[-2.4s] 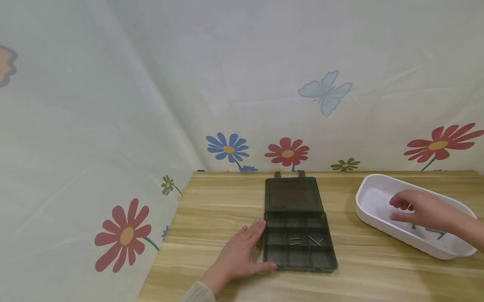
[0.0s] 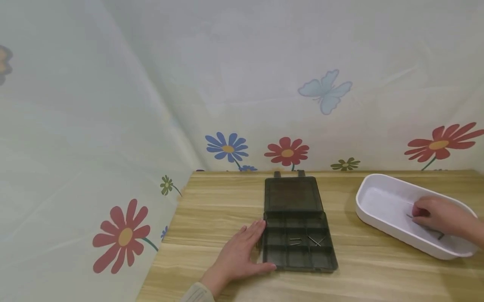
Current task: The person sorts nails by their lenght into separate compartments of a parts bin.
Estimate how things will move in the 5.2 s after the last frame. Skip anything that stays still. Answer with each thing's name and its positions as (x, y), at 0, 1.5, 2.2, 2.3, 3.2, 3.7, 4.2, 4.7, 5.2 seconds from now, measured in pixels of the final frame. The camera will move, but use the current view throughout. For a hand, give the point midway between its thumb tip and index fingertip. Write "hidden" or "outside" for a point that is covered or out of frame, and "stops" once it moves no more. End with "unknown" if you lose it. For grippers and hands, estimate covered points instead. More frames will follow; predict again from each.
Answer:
short brass nail: (410, 216) (384, 196) (331, 208) (323, 212) (294, 233) (289, 240) stops
right hand: (403, 218) (376, 199) (325, 209) (318, 212) (289, 226) (298, 221) (319, 215) (355, 202) (380, 197)

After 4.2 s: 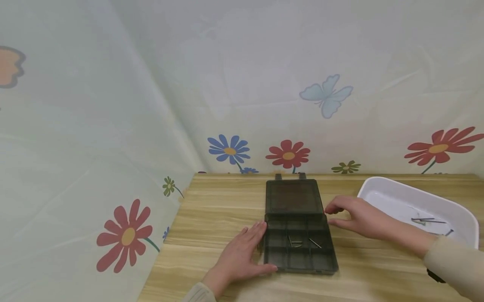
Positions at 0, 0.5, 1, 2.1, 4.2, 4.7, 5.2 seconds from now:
right hand: (320, 216) (356, 204) (380, 199) (409, 215) unknown

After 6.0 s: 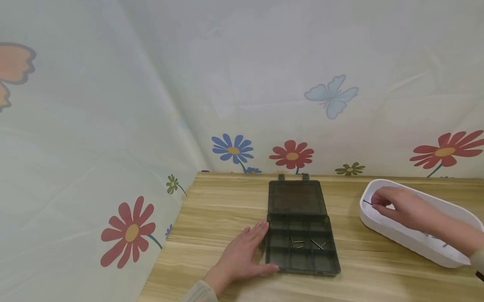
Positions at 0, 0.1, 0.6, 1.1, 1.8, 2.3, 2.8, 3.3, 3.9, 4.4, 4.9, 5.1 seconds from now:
long steel nail: (368, 203) (359, 205) (326, 222) (319, 238) (319, 243) stops
right hand: (365, 207) (357, 208) (326, 224) (317, 235) (329, 227) (362, 216) (390, 205) (403, 213) (409, 225) (412, 227) unknown

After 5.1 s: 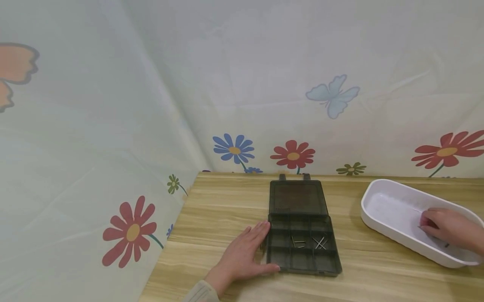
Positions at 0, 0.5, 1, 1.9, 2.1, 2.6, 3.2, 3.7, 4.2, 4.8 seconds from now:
short brass nail: (420, 226) (388, 206) (342, 210) (302, 231) (301, 233) (297, 240) stops
right hand: (412, 225) (379, 208) (335, 210) (298, 230) (297, 232) (303, 225) (321, 220) (349, 215) (381, 210) (406, 210)

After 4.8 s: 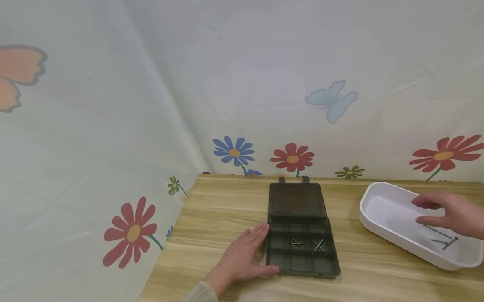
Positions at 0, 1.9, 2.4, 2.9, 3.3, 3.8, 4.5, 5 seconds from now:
long steel nail: (438, 232) hidden hidden (419, 218) (391, 207) (354, 209) (323, 229) (320, 239)

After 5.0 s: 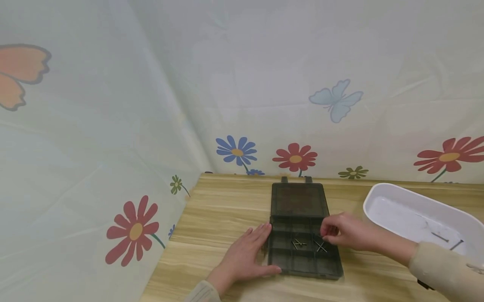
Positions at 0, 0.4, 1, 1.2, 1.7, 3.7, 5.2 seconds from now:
long steel nail: (323, 240) (324, 250) stops
right hand: (317, 236) (320, 233) (347, 224) (356, 222) (376, 217) unknown

